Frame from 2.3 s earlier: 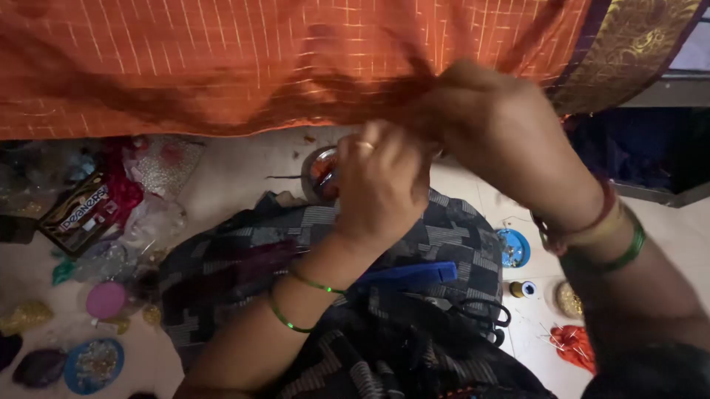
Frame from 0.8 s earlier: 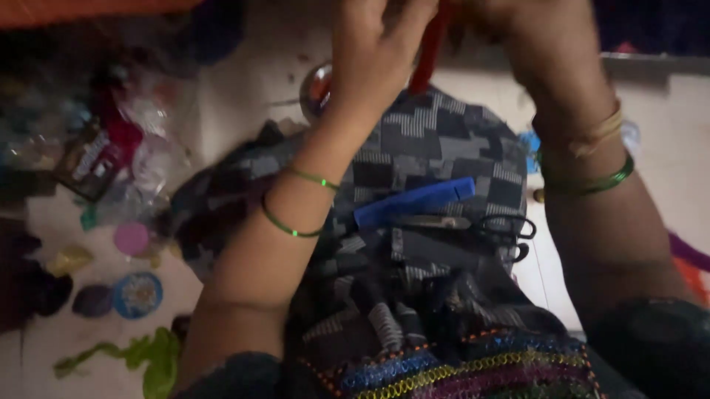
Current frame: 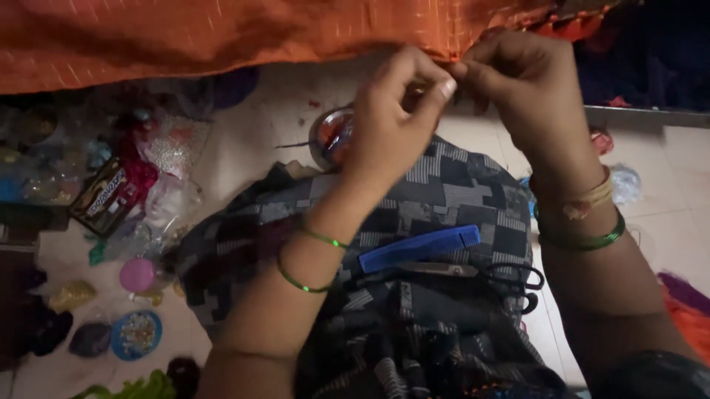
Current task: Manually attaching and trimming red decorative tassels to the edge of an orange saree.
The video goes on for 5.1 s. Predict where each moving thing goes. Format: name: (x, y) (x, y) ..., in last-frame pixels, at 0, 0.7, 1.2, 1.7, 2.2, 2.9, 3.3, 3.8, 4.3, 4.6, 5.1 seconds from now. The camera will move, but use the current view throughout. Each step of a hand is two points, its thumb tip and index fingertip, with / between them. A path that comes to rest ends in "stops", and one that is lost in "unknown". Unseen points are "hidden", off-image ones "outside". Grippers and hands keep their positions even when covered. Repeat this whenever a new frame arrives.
red thread bundle with needle: hidden hidden hidden hidden hidden (438, 94) (446, 140) hidden hidden hidden (457, 118)
orange saree: (300, 31) (301, 26) (312, 20) (335, 19) (342, 13) (325, 18) (326, 19) (329, 19) (327, 29) (323, 28) (320, 40)
left hand: (450, 82)/(439, 81) (460, 85)/(459, 77) (449, 80)/(443, 70) (458, 118)/(454, 112) (445, 109)/(466, 83) (424, 78)/(413, 88) (451, 99)/(447, 105) (462, 103)/(458, 101) (445, 104)/(436, 100) (456, 102)/(451, 106) (444, 77)/(446, 83)
right hand: (462, 67)/(462, 70) (493, 55)/(488, 47) (460, 71)/(457, 54) (482, 45)/(490, 48) (480, 90)/(485, 84) (487, 97)/(459, 89) (480, 102)/(473, 85) (492, 77)/(491, 59) (468, 97)/(452, 78) (479, 108)/(472, 96) (527, 83)/(545, 75)

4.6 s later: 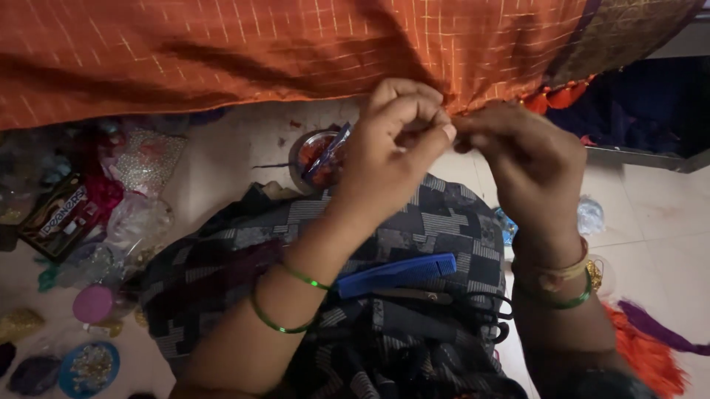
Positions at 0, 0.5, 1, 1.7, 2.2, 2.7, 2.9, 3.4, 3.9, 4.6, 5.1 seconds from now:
black-handled scissors: (457, 301) (457, 301) (457, 301) (457, 303) (477, 307) (490, 311) (500, 266) (501, 212) (566, 227) (583, 180) (554, 147)
red thread bundle with needle: hidden (452, 147) (443, 131) (427, 131) (432, 115) (434, 151) (433, 152) (429, 153) (448, 125) (432, 149) (427, 162)
orange saree: (322, 50) (319, 62) (346, 42) (346, 42) (346, 42) (346, 42) (346, 42) (346, 42) (359, 34) stops
left hand: (451, 130)/(446, 133) (442, 107)/(443, 112) (448, 155)/(444, 151) (440, 135)/(429, 136) (429, 126)/(423, 130) (429, 111)/(417, 118) (412, 120)/(405, 124) (411, 128)/(401, 136) (447, 75)/(434, 108) (436, 122)/(448, 125) (429, 135)/(442, 140)
right hand: (472, 137)/(466, 125) (519, 116)/(535, 110) (446, 166)/(455, 167) (500, 342)/(475, 309) (510, 355)/(519, 344) (511, 347)/(497, 334) (518, 323)/(521, 308) (514, 268)/(529, 262) (601, 295)/(600, 267) (615, 257)/(625, 216) (584, 218)/(595, 170)

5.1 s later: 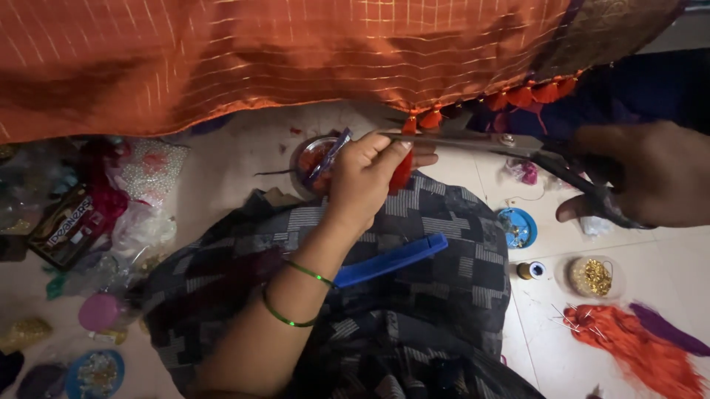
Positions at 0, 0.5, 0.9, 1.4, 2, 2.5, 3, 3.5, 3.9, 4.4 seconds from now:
black-handled scissors: (532, 150) (520, 152) (527, 173) (442, 294) (445, 310) (445, 310) (445, 310) (476, 321) (525, 284) (555, 226)
red thread bundle with needle: (402, 168) (405, 176) (395, 173) (398, 214) (354, 166) (524, 202) (502, 245) stops
orange saree: (322, 51) (322, 51) (322, 51) (322, 51) (322, 51) (301, 84) (339, 77) (345, 70) stops
left hand: (405, 142)/(419, 147) (408, 147)/(410, 167) (402, 144)/(410, 144) (399, 207)/(414, 213) (332, 167)/(324, 160) (404, 155)/(411, 145) (413, 120)/(434, 137) (440, 136)/(446, 154) (441, 139)/(400, 166) (456, 159)/(453, 149)
right hand: (567, 220)/(577, 171) (552, 226)/(561, 176) (563, 231)/(560, 191) (473, 312)/(457, 293) (421, 166)/(412, 161) (560, 179)/(553, 183) (474, 289)/(466, 265) (517, 355)/(509, 334) (542, 340)/(540, 315) (573, 291)/(576, 253)

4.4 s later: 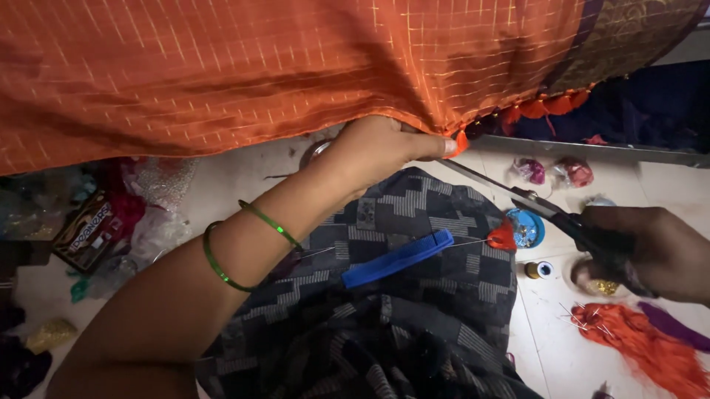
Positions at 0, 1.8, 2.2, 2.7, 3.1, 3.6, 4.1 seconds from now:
black-handled scissors: (555, 213) (461, 291) stops
blue plastic comb: (398, 258) (398, 258) (398, 258) (398, 258) (398, 258) (397, 275) (477, 217)
red thread bundle with needle: (500, 236) (509, 222) (501, 249) (462, 209) (454, 200) (315, 218) (310, 220)
orange saree: (338, 62) (349, 98) stops
right hand: (575, 278)/(578, 240) (484, 252)/(462, 228) (512, 254)/(508, 247) (566, 157)/(565, 151) (456, 217)/(459, 205) (424, 278)/(403, 251) (533, 268)/(530, 248)

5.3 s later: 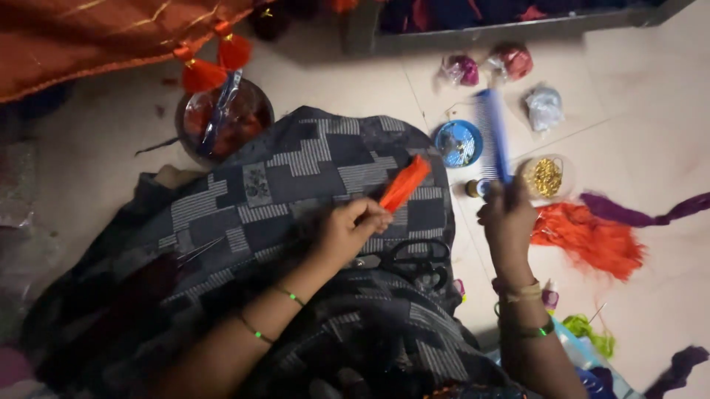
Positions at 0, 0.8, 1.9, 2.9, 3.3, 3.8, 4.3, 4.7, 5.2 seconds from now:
blue plastic comb: (493, 139) (406, 148) (408, 196) (312, 280) stops
red thread bundle with needle: (404, 185) (391, 192) (217, 179) (336, 254) (369, 223) (307, 199) (308, 156) (315, 165) hidden
orange saree: (111, 33) (111, 33) (111, 33) (111, 33) (111, 33) (107, 57) (125, 63) (132, 69) (144, 65)
left hand: (382, 217)/(385, 218) (369, 225)/(371, 225) (206, 175)/(209, 177) (324, 265)/(318, 262) (271, 267)/(256, 230) (245, 150)/(257, 162) (257, 149)/(266, 134) (261, 156)/(262, 129) (295, 159)/(296, 140)
right hand: (477, 191)/(485, 187) (446, 199)/(442, 191) (458, 203)/(457, 192) (396, 206)/(387, 195) (413, 191)/(410, 183) (335, 194)/(331, 189) (324, 136)/(312, 133) (334, 140)/(319, 138) (337, 142)/(324, 137)

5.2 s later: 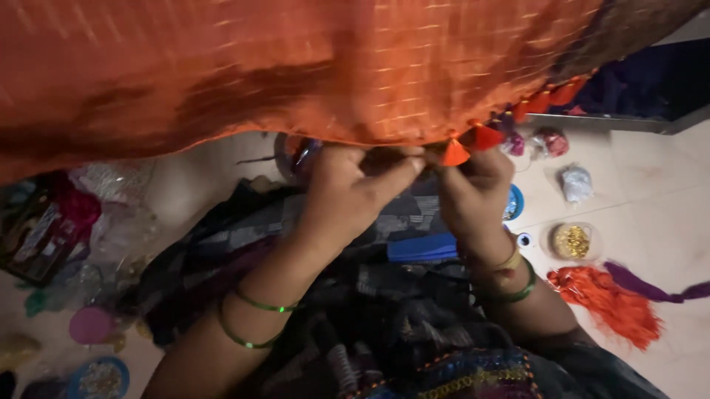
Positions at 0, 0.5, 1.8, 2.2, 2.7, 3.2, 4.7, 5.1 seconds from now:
blue plastic comb: (425, 247) (425, 247) (425, 247) (425, 247) (425, 247) (425, 247) (425, 247) (445, 243)
red thread bundle with needle: hidden hidden (431, 146) (505, 79) (433, 205) (408, 144) (409, 155) (393, 156)
left hand: (416, 160)/(416, 148) (436, 131)/(450, 138) (429, 111)/(452, 124) (424, 120)/(435, 147) (417, 153)/(423, 131) (405, 141)/(426, 134) (417, 119)/(421, 106) (414, 126)/(408, 143)
right hand: (437, 159)/(429, 153) (463, 149)/(457, 126) (523, 74)/(535, 61) (688, 49)/(660, 10) (528, 240)/(510, 222) (509, 173)/(462, 134) (424, 166)/(414, 166) (436, 249)/(418, 226)

